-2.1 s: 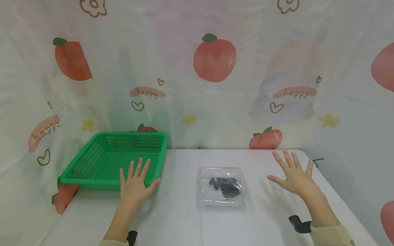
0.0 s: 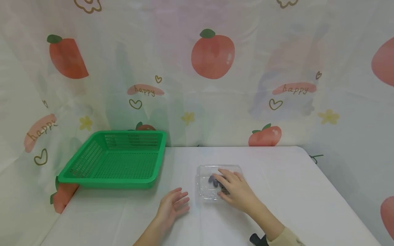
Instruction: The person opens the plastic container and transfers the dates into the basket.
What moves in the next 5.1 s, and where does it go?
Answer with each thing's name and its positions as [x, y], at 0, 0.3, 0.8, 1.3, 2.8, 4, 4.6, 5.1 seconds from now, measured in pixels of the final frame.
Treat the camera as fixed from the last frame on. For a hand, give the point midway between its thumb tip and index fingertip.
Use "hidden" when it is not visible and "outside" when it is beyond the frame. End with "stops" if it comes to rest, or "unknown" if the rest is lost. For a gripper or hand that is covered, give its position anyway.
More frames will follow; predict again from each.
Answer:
left hand: [188, 190] [197, 195] [205, 197] [208, 196] stops
right hand: [222, 184] [216, 187] [213, 192] [211, 195] [209, 195] [209, 193] [209, 190] [210, 178]

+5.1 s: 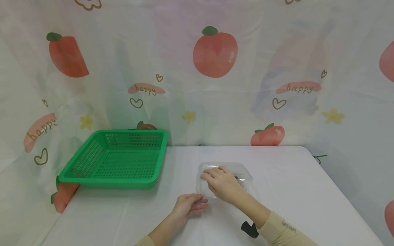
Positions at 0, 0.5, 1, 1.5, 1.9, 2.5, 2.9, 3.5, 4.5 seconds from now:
clear plastic clamshell container: [224, 180] [224, 180] [223, 177] [223, 174] [222, 173] [222, 172] [222, 173] stops
right hand: [212, 179] [223, 162] [226, 150] [224, 142] [224, 139] [223, 138] [221, 142] [220, 146] [238, 148]

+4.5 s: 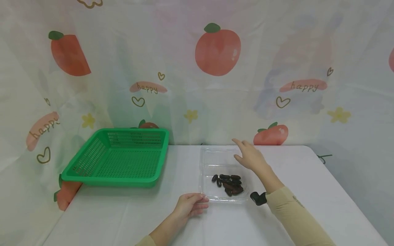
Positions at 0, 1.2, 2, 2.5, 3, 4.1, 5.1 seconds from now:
left hand: [212, 195] [212, 195] [212, 195] [210, 194] [209, 179] [223, 176] [220, 179]
right hand: [240, 147] [255, 182] stops

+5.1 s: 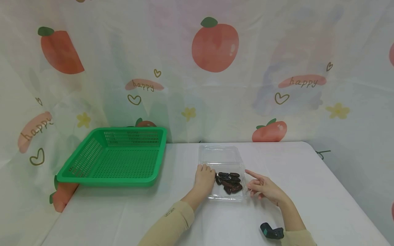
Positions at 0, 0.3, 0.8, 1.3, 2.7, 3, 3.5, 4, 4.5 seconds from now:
dark brown date: [215, 175] [216, 175] [218, 171] [218, 167] [180, 155] [164, 151] [146, 150] [149, 151] [151, 156]
left hand: [219, 177] [218, 177] [222, 173] [222, 170] [184, 158] [169, 154] [153, 153] [154, 153] [156, 156]

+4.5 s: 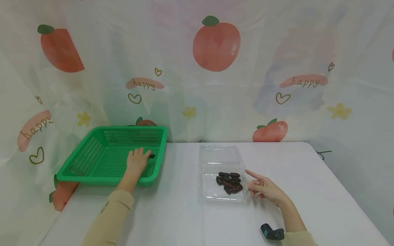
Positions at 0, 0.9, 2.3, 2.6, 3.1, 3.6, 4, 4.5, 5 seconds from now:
left hand: [156, 155] [158, 154] [201, 159] [211, 165] [222, 172] [227, 175] [227, 178] [225, 180] [226, 182]

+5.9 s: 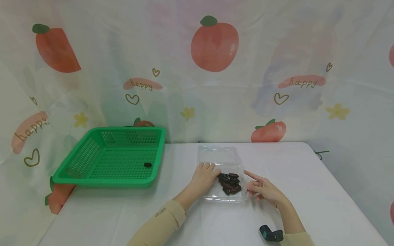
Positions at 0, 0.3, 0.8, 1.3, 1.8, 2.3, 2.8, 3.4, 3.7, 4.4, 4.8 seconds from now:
dark brown date: [219, 177] [219, 173] [207, 165] [187, 158] [162, 149] [146, 148] [140, 148] [138, 158] [137, 160] [138, 162] hidden
left hand: [225, 175] [224, 172] [211, 166] [192, 159] [168, 151] [153, 150] [146, 150] [144, 156] [144, 159] [145, 158] [153, 151]

